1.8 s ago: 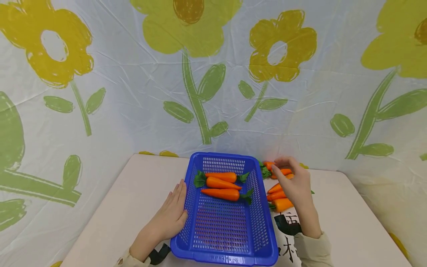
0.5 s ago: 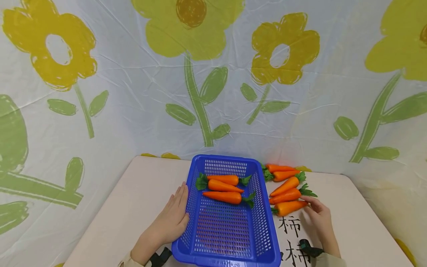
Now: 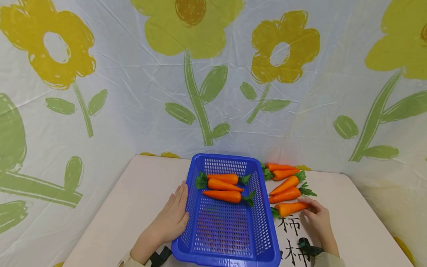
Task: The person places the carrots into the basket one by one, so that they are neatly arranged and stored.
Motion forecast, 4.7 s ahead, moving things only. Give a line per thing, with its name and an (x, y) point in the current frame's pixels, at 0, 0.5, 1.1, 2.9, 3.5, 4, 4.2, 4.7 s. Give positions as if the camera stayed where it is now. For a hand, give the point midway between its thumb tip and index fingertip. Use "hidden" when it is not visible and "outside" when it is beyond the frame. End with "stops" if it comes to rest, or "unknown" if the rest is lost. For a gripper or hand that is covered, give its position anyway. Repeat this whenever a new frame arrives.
orange carrot with green leaves: (290, 208) (290, 209) (290, 210) (298, 197) (295, 184) (279, 177) (269, 175) (238, 180)
right hand: (303, 206) (303, 210) (304, 211) (312, 203) (310, 194) (298, 187) (288, 183) (256, 182)

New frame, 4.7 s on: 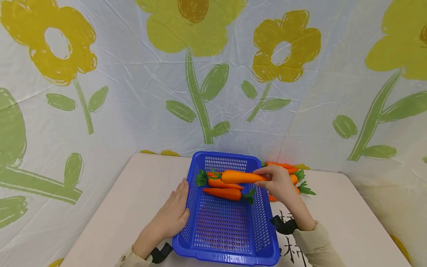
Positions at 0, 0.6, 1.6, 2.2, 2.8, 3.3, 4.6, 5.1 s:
orange carrot with green leaves: (239, 177) (219, 190) (218, 200) stops
right hand: (257, 179) (234, 187) (235, 200) (234, 201) (237, 193) (247, 186) (302, 179) unknown

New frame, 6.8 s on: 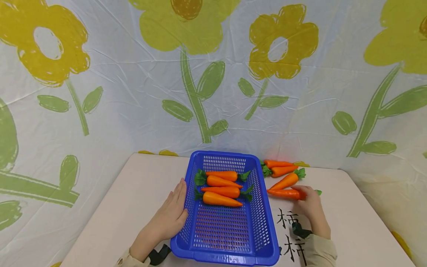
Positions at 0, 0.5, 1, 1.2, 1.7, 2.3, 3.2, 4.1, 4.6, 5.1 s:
orange carrot with green leaves: (289, 194) (292, 190) (295, 185) (294, 184) (292, 179) (280, 175) (252, 183) (239, 195) (233, 202) (226, 206)

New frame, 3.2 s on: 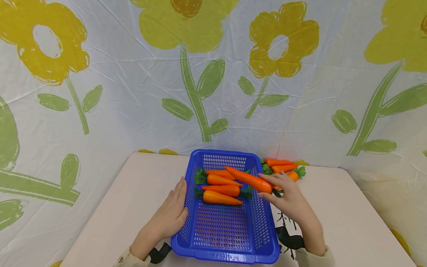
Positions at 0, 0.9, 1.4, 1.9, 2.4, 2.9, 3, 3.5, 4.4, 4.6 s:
orange carrot with green leaves: (252, 181) (239, 193) (233, 201) (226, 204) (221, 204) (220, 203) (220, 202) (220, 205) stops
right hand: (261, 186) (245, 196) (239, 203) (232, 207) (227, 210) (228, 208) (229, 209) (232, 205) (234, 210) (234, 208)

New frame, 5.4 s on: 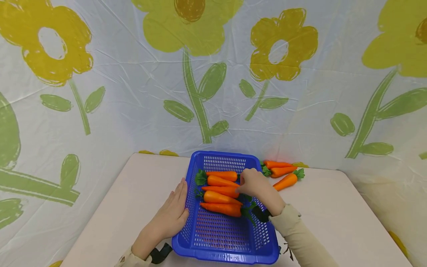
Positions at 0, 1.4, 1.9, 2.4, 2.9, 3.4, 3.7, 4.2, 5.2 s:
orange carrot with green leaves: (286, 182) (286, 180) (288, 182) (291, 185) (293, 189) (294, 182) (293, 174) (278, 163) (226, 189)

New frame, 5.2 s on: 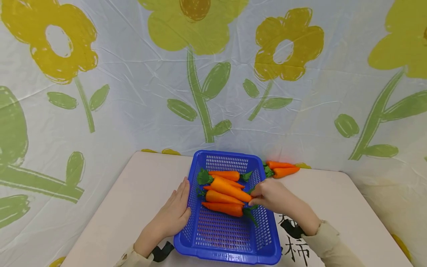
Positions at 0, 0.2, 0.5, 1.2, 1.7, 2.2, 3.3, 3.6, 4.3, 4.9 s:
orange carrot with green leaves: (228, 189) (224, 197) (222, 208) (219, 214) stops
right hand: (254, 206) (253, 211) (249, 216) (243, 218) (243, 219) (243, 219) (260, 172) (271, 164) (279, 172) (277, 174)

